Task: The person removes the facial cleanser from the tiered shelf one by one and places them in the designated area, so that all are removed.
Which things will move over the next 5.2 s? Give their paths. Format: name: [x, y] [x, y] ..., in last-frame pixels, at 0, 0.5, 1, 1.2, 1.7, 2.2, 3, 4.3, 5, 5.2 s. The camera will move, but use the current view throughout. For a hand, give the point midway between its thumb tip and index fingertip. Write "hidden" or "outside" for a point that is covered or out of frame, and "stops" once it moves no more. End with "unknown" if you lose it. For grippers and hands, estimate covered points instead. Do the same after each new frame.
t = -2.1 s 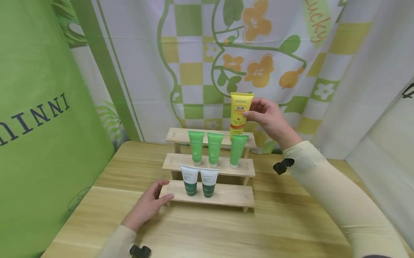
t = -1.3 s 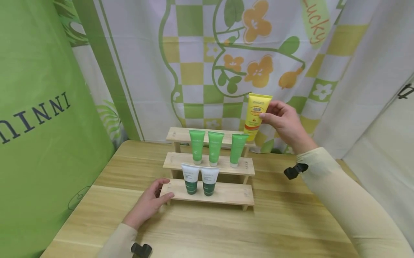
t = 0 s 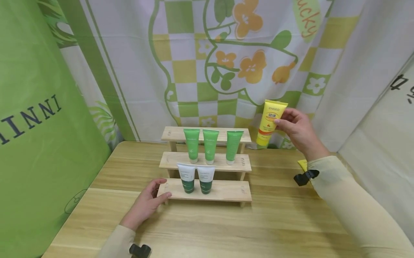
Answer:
yellow facial cleanser tube: [269, 123] [274, 128] [282, 137] [285, 139] [291, 149] [297, 156] [304, 168] [303, 175] stops
right hand: [276, 118] [280, 124] [288, 131] [291, 135] [298, 143] [305, 150] [310, 157] [306, 164] [309, 161] [306, 157]

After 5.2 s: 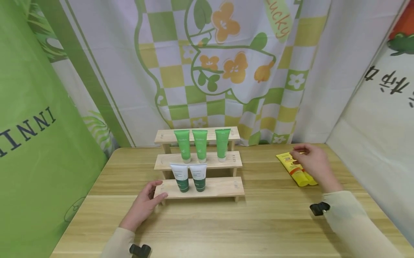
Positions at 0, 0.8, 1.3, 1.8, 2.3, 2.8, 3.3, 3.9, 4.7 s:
light green facial cleanser tube: [222, 144] [222, 144] [222, 144] [222, 144] [223, 143] [223, 144] [223, 143] [225, 145] [235, 147]
right hand: [293, 149] [271, 150] [246, 147] [235, 141] [229, 142] [229, 142] [229, 141] [232, 142] [242, 145]

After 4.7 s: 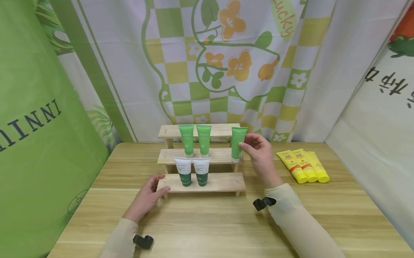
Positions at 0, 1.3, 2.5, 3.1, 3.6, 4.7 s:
light green facial cleanser tube: [237, 143] [262, 146] [274, 152] [275, 155] [274, 158] [273, 164]
right hand: [244, 141] [268, 143] [280, 148] [279, 150] [279, 151] [276, 157]

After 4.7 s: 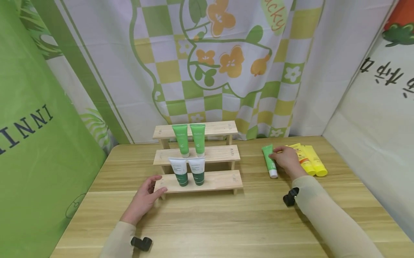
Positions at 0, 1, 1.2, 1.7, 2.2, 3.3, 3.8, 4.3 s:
right hand: [274, 153] [278, 152] [279, 148] [264, 141] [244, 139] [209, 139] [206, 138] [206, 138]

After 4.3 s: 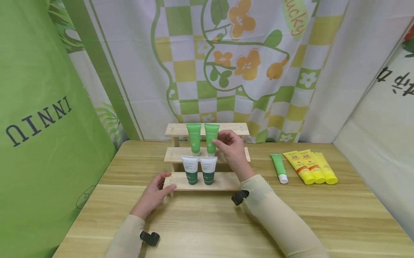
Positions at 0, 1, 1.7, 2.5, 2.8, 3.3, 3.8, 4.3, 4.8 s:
light green facial cleanser tube: [212, 139] [218, 139] [227, 140] [237, 141] [241, 142] [248, 145] [255, 147] [260, 149] [264, 151]
right hand: [218, 138] [224, 139] [234, 138] [244, 139] [248, 141] [255, 143] [262, 145] [267, 147] [271, 148]

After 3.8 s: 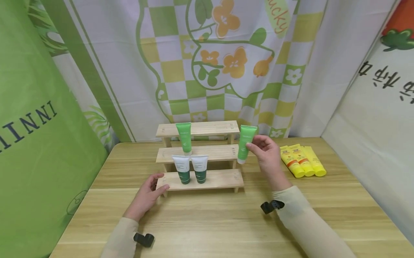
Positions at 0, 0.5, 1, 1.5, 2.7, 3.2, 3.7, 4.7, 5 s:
light green facial cleanser tube: [245, 144] [250, 145] [254, 147] [258, 149] [263, 153] [263, 155] stops
right hand: [251, 141] [257, 143] [261, 144] [264, 146] [268, 150] [268, 151] [267, 151] stops

